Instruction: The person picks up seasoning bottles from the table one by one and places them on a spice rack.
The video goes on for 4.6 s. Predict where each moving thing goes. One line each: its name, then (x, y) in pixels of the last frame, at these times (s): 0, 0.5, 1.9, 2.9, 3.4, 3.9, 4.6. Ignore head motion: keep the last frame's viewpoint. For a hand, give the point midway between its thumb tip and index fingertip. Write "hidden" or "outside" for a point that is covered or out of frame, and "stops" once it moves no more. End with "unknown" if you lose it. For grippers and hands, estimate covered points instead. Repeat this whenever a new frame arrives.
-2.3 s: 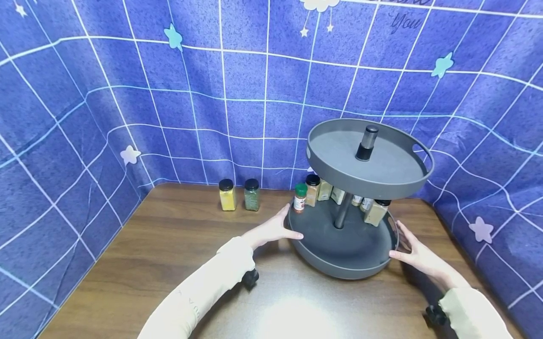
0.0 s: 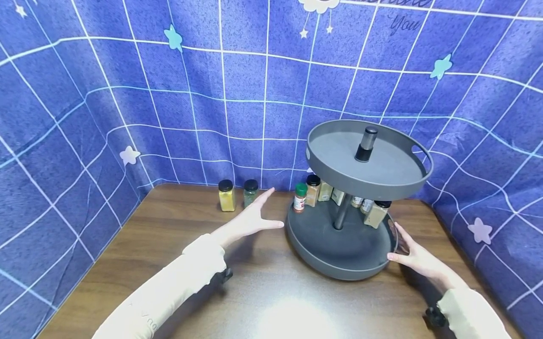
yellow spice jar with black lid: (227, 197) (227, 197) (227, 197) (228, 196) (227, 196) (227, 193) (228, 186)
left hand: (272, 205) (258, 190) (223, 183) (222, 190) (222, 190) (222, 187) (224, 178)

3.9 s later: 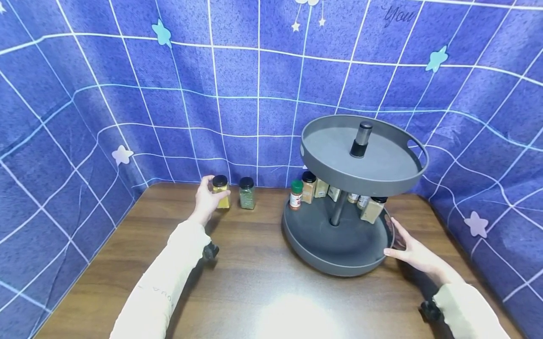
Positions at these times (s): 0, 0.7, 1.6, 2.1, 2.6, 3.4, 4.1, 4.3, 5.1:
yellow spice jar with black lid: (221, 192) (222, 184) (241, 172) (262, 175) (279, 181) (294, 192) (294, 199) (294, 201) (294, 205)
left hand: (216, 185) (218, 177) (239, 163) (260, 165) (278, 172) (292, 183) (292, 192) (291, 195) (291, 199)

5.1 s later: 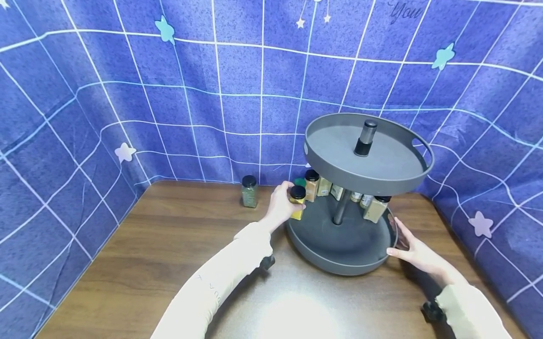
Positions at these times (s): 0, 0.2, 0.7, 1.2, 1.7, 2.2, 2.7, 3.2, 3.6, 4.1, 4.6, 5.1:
left hand: (294, 197) (294, 197) (292, 192) (282, 178) (263, 172) (250, 173) (243, 179) (245, 184) stops

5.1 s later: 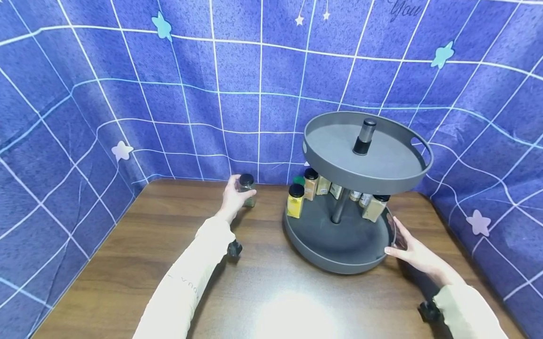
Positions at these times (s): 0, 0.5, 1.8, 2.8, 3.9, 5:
green herb jar with black lid: (247, 190) (249, 187) (261, 188) (280, 198) (299, 212) (297, 217)
left hand: (244, 184) (248, 180) (262, 180) (280, 189) (298, 202) (294, 211)

